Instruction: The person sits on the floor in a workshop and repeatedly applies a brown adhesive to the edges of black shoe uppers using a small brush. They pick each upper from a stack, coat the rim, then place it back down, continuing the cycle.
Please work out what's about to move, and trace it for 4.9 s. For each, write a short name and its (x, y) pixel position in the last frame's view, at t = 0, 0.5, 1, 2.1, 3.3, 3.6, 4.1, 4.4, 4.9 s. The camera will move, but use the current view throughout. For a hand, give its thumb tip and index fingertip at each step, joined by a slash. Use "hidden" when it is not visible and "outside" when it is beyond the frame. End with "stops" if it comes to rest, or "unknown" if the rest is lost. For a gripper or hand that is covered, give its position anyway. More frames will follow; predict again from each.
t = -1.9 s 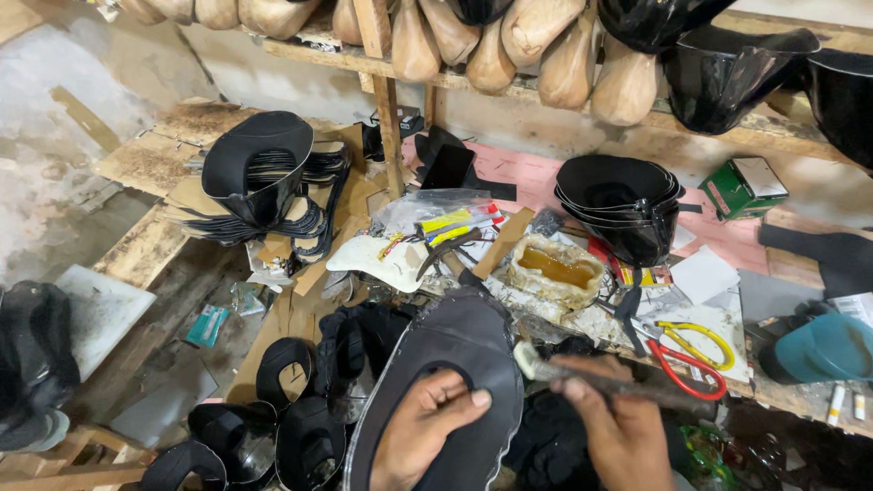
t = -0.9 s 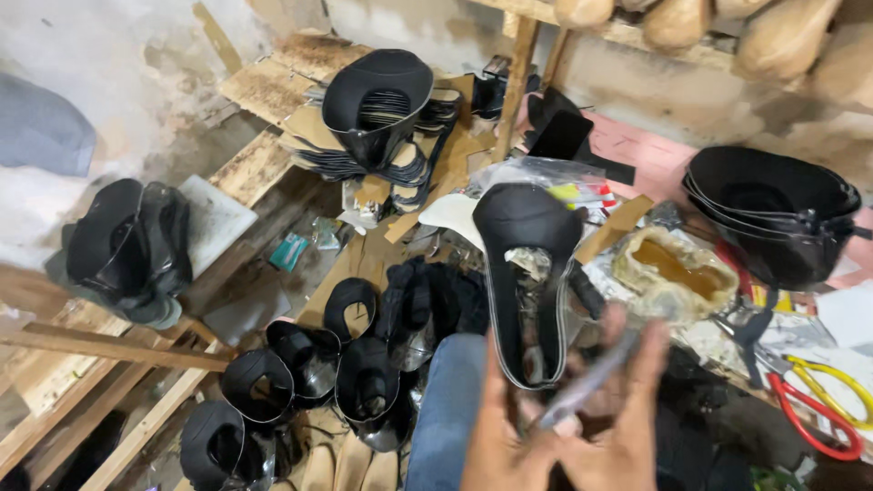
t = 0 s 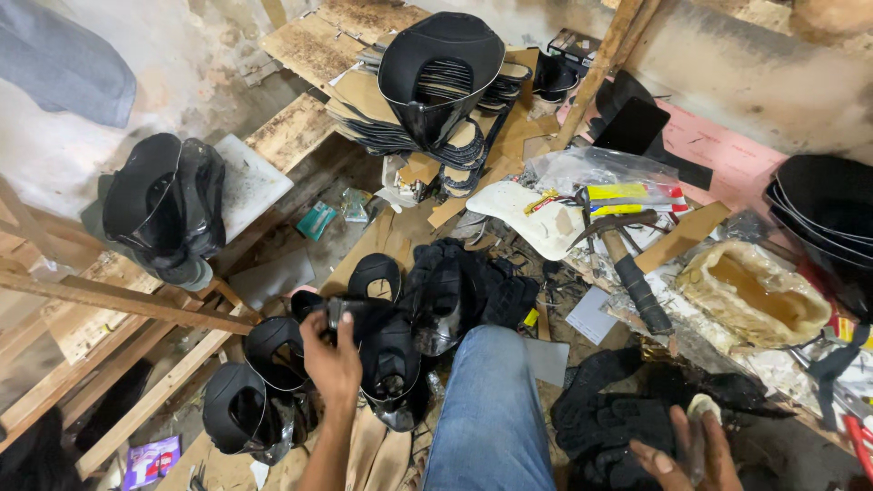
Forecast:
small glue brush: (698, 439) (690, 451) (670, 459) (870, 219) outside outside outside (648, 384) (803, 279)
glossy black shoe upper: (348, 316) (370, 279) (379, 282) stops
glossy black shoe upper: (832, 198) (832, 198) (832, 198) (853, 191) (860, 243) (850, 198) (700, 397) (566, 413) (459, 357)
nested stack of black shoe uppers: (832, 235) (832, 235) (832, 235) (869, 227) outside stops
left hand: (345, 318)/(323, 317) (360, 254)/(351, 237) (374, 249)/(360, 233) (426, 305)/(426, 293) (800, 232)/(837, 185) (813, 198)/(792, 160) (632, 402)/(643, 330) (558, 381)/(546, 352) (505, 371)/(493, 340)
right hand: (666, 456)/(711, 413) (666, 458)/(697, 421) (660, 468)/(681, 418) (847, 250)/outside outside outside (858, 411)/outside (642, 406)/(712, 342) (771, 282)/(788, 278)

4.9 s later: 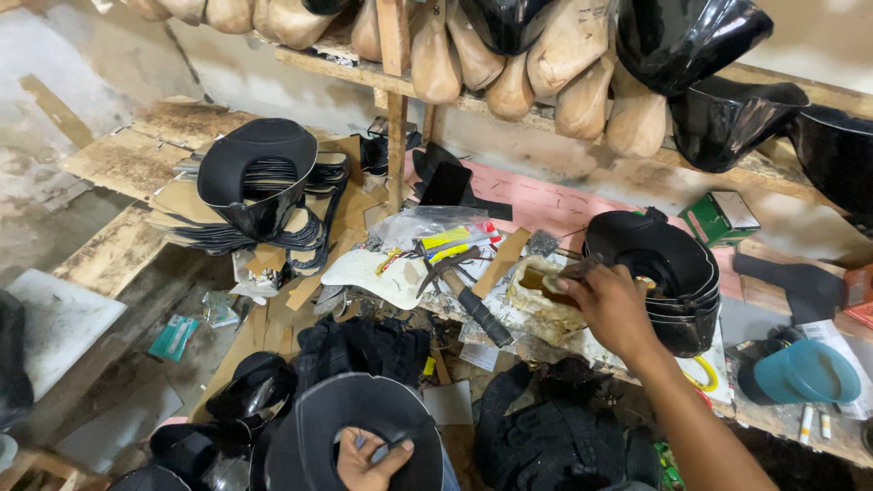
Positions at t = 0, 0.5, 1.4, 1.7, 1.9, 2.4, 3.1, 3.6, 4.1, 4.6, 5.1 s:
small glue brush: (580, 277) (604, 281) (596, 387) (563, 400) (561, 394) (549, 410) (592, 265) (579, 382) (576, 394) (560, 395) (555, 411)
glossy black shoe upper: (357, 436) (393, 420) (465, 402) (473, 406) (467, 405) (464, 416) (431, 411) (466, 409) (440, 411) (455, 412) (455, 408)
left hand: (404, 433)/(385, 406) (422, 396)/(414, 366) (471, 405)/(472, 360) (467, 402)/(466, 366) (463, 399)/(462, 367) (460, 408)/(459, 374) (439, 408)/(421, 359) (482, 393)/(470, 366) (463, 377)/(444, 351) (473, 386)/(458, 346) (453, 361)/(448, 348)
right hand: (563, 285)/(573, 279) (580, 296)/(583, 287) (563, 395)/(562, 369) (546, 410)/(539, 381) (544, 416)/(550, 403) (534, 421)/(530, 395) (565, 283)/(581, 284) (556, 392)/(553, 369) (552, 406)/(542, 393) (543, 406)/(538, 385) (518, 429)/(545, 377)

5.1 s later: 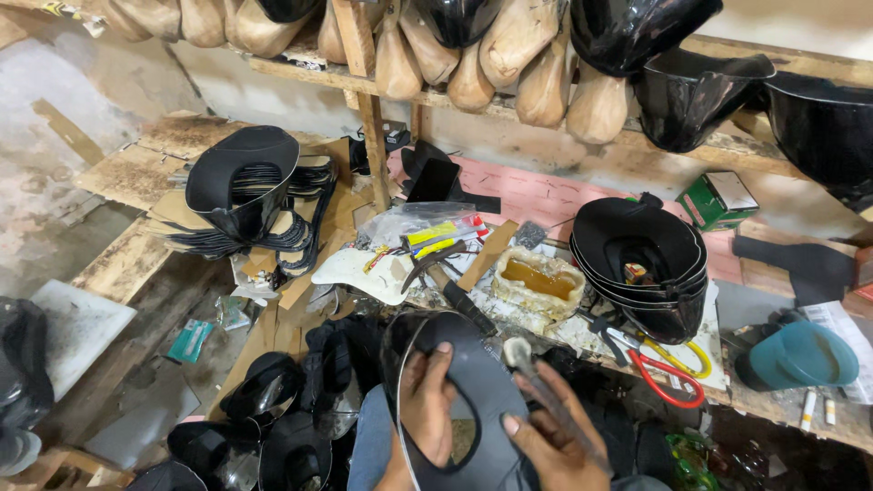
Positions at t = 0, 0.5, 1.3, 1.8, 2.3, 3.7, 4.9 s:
small glue brush: (552, 402) (566, 367) (579, 374) (580, 385) (591, 430) (589, 317) (571, 271)
glossy black shoe upper: (457, 402) (452, 418) (438, 418) (412, 419) (387, 413) (407, 399) (419, 390)
left hand: (447, 355)/(443, 342) (480, 393)/(484, 386) (482, 421)/(486, 426) (463, 392)/(472, 400) (429, 369)/(451, 384) (452, 407)/(446, 378) (449, 393)/(431, 393)
right hand: (514, 421)/(542, 369) (547, 388)/(540, 380) (559, 386)/(548, 381) (556, 399)/(543, 392) (549, 433)/(540, 419) (566, 328)/(560, 331) (554, 284)/(558, 278)

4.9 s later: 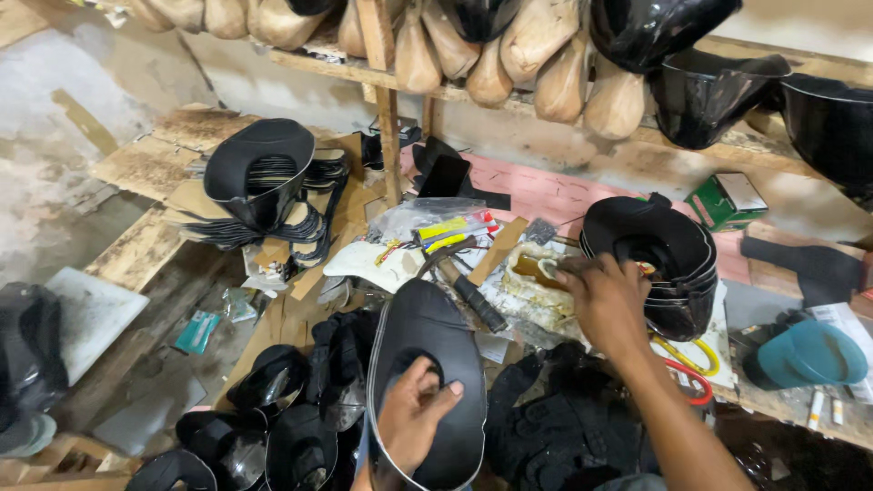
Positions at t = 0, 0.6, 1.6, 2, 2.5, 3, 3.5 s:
small glue brush: (580, 269) (591, 343) (550, 442) (569, 417) (572, 374) (421, 383) (512, 397)
glossy black shoe upper: (426, 385) (449, 368) (455, 380) (436, 371) (455, 340) (350, 379) (225, 421)
left hand: (456, 388)/(437, 388) (471, 369)/(468, 364) (468, 364)/(459, 360) (452, 370)/(454, 349) (456, 351)/(430, 326) (371, 416)/(336, 397) (220, 427)/(214, 418)
right hand: (562, 281)/(567, 276) (569, 356)/(552, 360) (535, 467)/(531, 456) (556, 431)/(548, 416) (509, 417)/(577, 337) (388, 443)/(435, 332) (494, 430)/(517, 366)

